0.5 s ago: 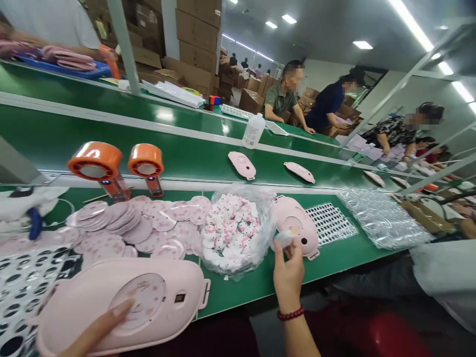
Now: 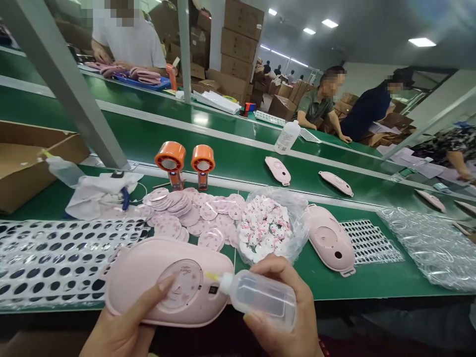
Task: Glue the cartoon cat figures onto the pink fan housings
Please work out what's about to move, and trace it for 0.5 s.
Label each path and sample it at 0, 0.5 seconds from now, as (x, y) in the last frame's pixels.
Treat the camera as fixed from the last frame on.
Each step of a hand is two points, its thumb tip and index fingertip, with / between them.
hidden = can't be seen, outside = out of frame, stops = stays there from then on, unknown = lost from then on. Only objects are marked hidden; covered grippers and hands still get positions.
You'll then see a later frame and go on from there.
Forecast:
clear glue bottle with yellow nozzle: (259, 297) (219, 312)
right hand: (238, 318)/(246, 286) (197, 319)/(206, 301)

